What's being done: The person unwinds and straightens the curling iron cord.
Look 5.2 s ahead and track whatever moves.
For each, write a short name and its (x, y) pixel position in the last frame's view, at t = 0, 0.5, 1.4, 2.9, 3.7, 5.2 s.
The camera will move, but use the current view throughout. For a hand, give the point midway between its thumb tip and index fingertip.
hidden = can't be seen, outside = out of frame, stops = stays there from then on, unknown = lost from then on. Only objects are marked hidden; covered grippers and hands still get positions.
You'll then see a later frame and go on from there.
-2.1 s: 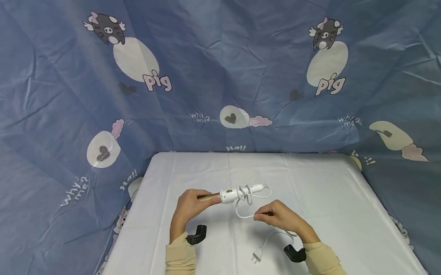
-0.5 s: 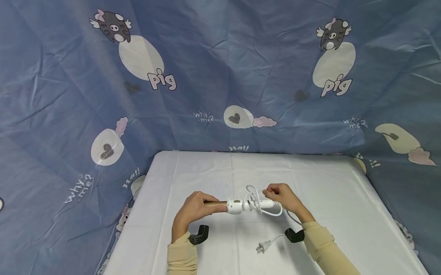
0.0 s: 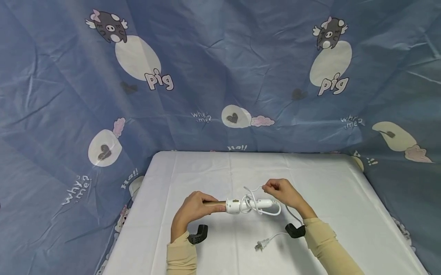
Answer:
white and gold curling iron with cord: (236, 205) (235, 206) (233, 196) stops
right hand: (260, 191) (260, 186) (260, 229) (245, 195) (256, 183) (256, 178)

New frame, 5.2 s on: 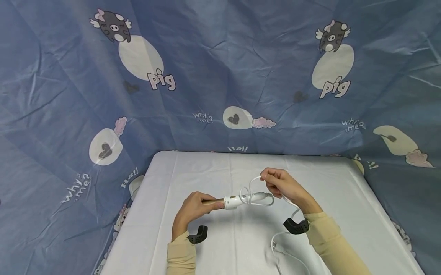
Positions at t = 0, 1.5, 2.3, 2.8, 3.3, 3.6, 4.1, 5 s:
white and gold curling iron with cord: (234, 201) (238, 189) (238, 188) (238, 188) (237, 187) (237, 188) (236, 189) (237, 193)
left hand: (216, 204) (219, 191) (219, 190) (219, 190) (218, 190) (218, 191) stops
right hand: (257, 180) (254, 221) (247, 227) (248, 225) (248, 220) (249, 217) (250, 212) (259, 197)

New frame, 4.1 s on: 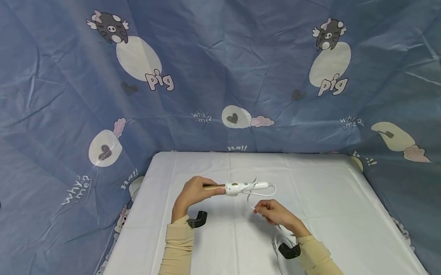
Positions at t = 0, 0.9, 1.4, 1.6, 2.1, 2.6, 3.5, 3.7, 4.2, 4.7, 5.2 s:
white and gold curling iron with cord: (236, 188) (237, 191) (238, 193) (239, 195) (240, 196) (239, 195) (239, 191) (238, 190) (238, 187) stops
right hand: (250, 210) (259, 196) (262, 188) (262, 186) (263, 183) (261, 183) (258, 199) (258, 206) (250, 218) (242, 228) (242, 222)

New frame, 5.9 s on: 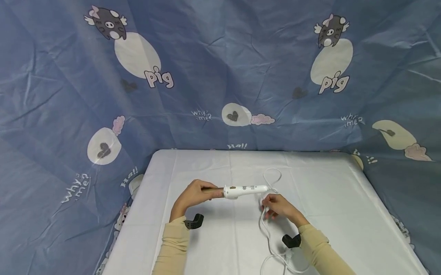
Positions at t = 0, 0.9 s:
right hand: (258, 204) (273, 199)

